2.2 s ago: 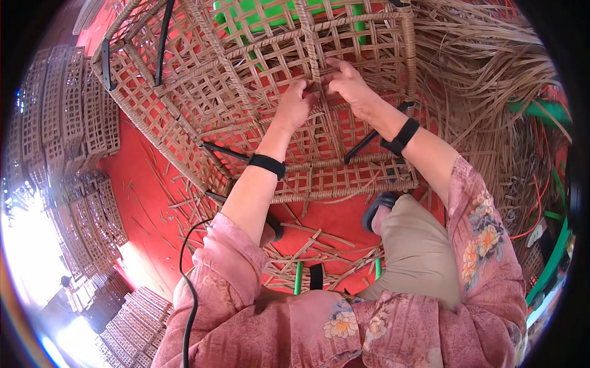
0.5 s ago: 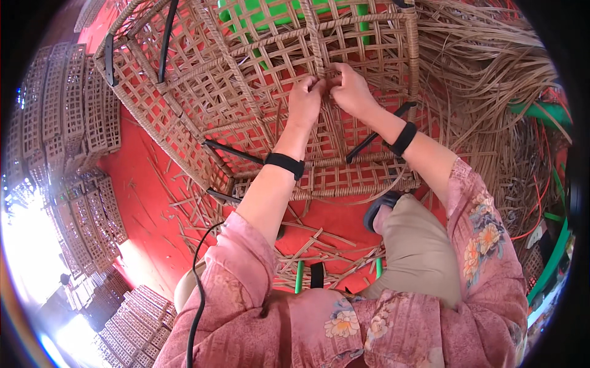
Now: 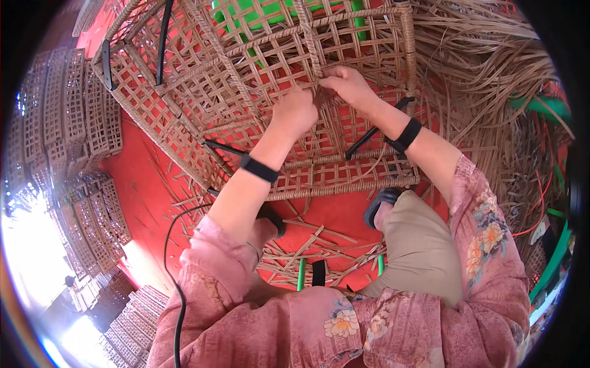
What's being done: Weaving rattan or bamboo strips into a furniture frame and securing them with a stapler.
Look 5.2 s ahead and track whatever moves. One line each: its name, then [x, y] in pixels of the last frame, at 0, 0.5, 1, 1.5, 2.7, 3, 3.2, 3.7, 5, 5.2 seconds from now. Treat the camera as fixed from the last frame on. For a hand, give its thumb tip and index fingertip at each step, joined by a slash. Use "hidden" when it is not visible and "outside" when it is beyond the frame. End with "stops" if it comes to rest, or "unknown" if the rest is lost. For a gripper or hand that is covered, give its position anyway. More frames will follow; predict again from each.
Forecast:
long tan rattan strip: [324, 99] [284, 179] [345, 228] [358, 214] [322, 93] [322, 90] [318, 93] [319, 95] [333, 130] [335, 184]
left hand: [312, 105]/[309, 100] [369, 289]/[365, 281] [325, 84]/[318, 85] [322, 83]/[318, 87] [320, 97]/[313, 90] [323, 88]/[320, 89] [321, 90]/[319, 92] [324, 90]/[324, 94] [345, 171]/[340, 158] [328, 247]/[344, 222]
right hand: [323, 85]/[322, 79] [329, 89]/[328, 81] [334, 84]/[328, 80] [335, 88]/[329, 72] [328, 92]/[324, 80] [332, 89]/[330, 85] [332, 94]/[334, 90] [331, 99]/[329, 70] [322, 102]/[333, 90] [325, 103]/[332, 91]

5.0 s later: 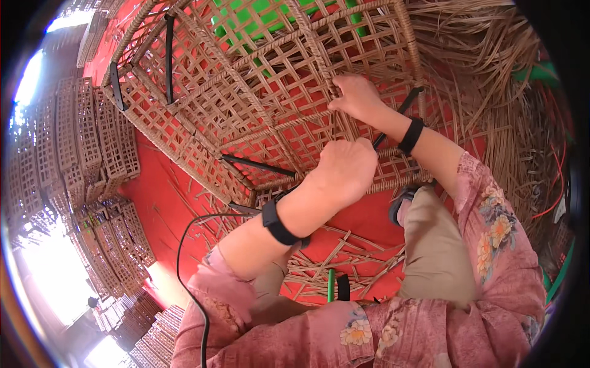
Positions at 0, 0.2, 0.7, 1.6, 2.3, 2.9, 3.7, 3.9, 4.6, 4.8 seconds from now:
long tan rattan strip: [348, 129] [358, 184] [332, 97] [365, 204] [370, 204] [395, 140] [382, 171] [361, 177] stops
left hand: [365, 168]/[359, 156] [357, 248]/[370, 220] [331, 106]/[323, 97] [339, 99]/[332, 101] [331, 118]/[333, 116] [415, 177]/[410, 173] [341, 112]/[343, 111] [341, 112]/[342, 114] [340, 116]/[341, 116] [337, 116]/[333, 116]
right hand: [334, 104]/[342, 90] [336, 104]/[341, 92] [344, 96]/[338, 88] [341, 99]/[340, 90] [339, 102]/[323, 89] [345, 113]/[356, 119] [352, 107]/[354, 107] [353, 107]/[356, 109] [346, 108]/[350, 119] [346, 111]/[352, 122]

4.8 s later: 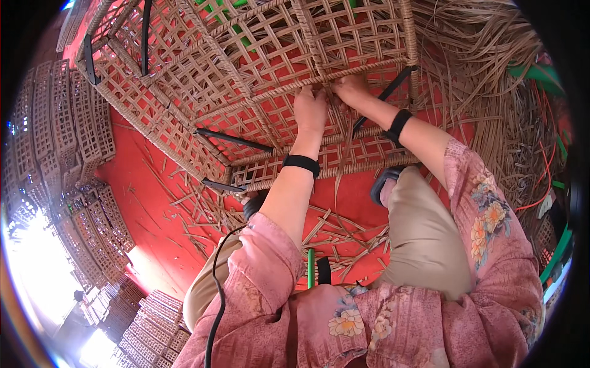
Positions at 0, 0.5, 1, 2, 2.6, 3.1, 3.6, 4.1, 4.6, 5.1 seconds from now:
long tan rattan strip: [347, 152] [372, 142] [328, 92] [342, 200] [340, 191] [375, 136] [332, 95] [332, 96] [347, 128] [401, 160]
left hand: [321, 89]/[316, 89] [382, 189]/[373, 188] [324, 93]/[319, 91] [331, 87]/[331, 88] [325, 93]/[325, 94] [389, 156]/[378, 165] [331, 94]/[330, 95] [331, 96]/[331, 97] [343, 139]/[335, 136] [423, 234]/[412, 226]
right hand: [330, 85]/[336, 96] [328, 95]/[339, 96] [332, 87]/[331, 91] [341, 88]/[341, 84] [335, 99]/[330, 83] [326, 99]/[330, 88] [339, 93]/[334, 86] [338, 95]/[337, 84] [330, 104]/[332, 90] [339, 105]/[337, 94]

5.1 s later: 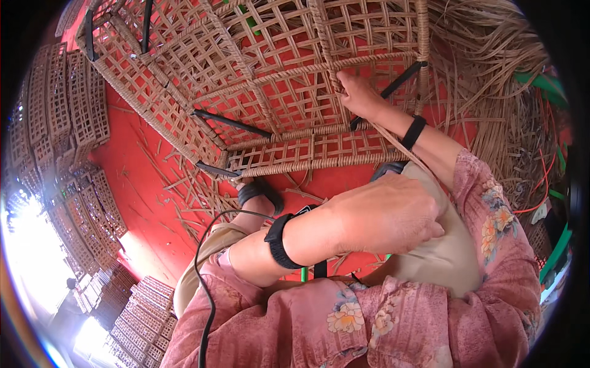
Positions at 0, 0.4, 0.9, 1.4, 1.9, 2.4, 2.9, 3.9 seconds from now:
long tan rattan strip: [406, 152] [341, 92] [352, 203] [348, 199] [339, 98] [342, 99] [338, 97] [346, 183]
left hand: [427, 228]/[417, 220] [339, 93]/[333, 93] [340, 94]/[336, 92] [333, 110]/[326, 104] [345, 104]/[337, 103] [342, 103]/[342, 93] [336, 104]/[330, 96] [345, 100]/[338, 100]
right hand: [343, 92]/[342, 81] [343, 89]/[342, 84] [348, 89]/[347, 85] [342, 96]/[337, 82] [344, 95]/[341, 94] [351, 95]/[358, 96] [349, 97]/[351, 95] [350, 102]/[347, 100]

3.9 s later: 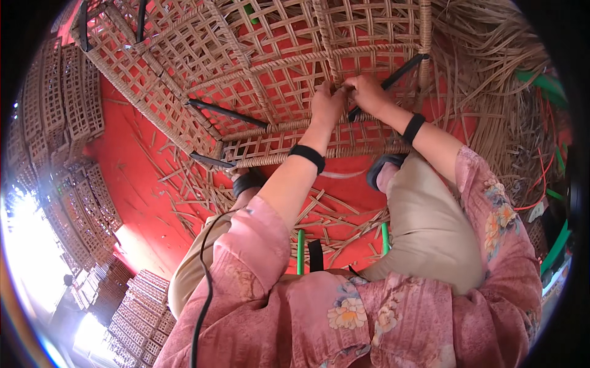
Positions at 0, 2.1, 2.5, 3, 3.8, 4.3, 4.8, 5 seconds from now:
long tan rattan strip: [343, 175] [345, 181] [341, 183] [342, 177] [357, 127] [341, 103] stops
left hand: [343, 90]/[336, 91] [346, 96]/[341, 93] [342, 98]/[336, 97] [340, 100]/[335, 95] [388, 167]/[368, 171] [341, 105]/[334, 102] stops
right hand: [349, 92]/[345, 90] [350, 99]/[347, 96] [350, 102]/[351, 101] [346, 107]/[341, 82] [344, 107]/[341, 83] [350, 103]/[342, 84] [347, 108]/[345, 84] [345, 111]/[345, 85]

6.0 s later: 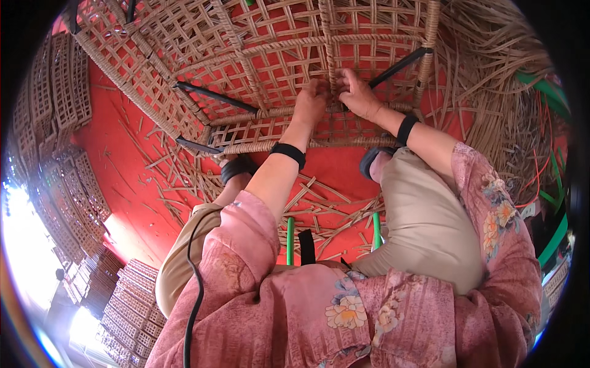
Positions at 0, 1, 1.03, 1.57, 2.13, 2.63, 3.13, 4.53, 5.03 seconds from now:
long tan rattan strip: [332, 95] [334, 98] [333, 97] [363, 133] [345, 166] [337, 95] [357, 165] [339, 112] [340, 124]
left hand: [324, 94]/[327, 86] [324, 102]/[324, 99] [325, 106]/[324, 102] [373, 190]/[359, 194] [338, 94]/[333, 92] [337, 94]/[331, 94] [339, 93]/[333, 92] [360, 145]/[355, 145] [340, 173]/[326, 164]
right hand: [343, 93]/[337, 71] [341, 92]/[335, 80] [341, 92]/[335, 79] [335, 103]/[344, 96] [346, 88]/[347, 88] [345, 92]/[342, 86] [341, 98]/[342, 83] [337, 102]/[344, 94] [335, 103]/[342, 96]

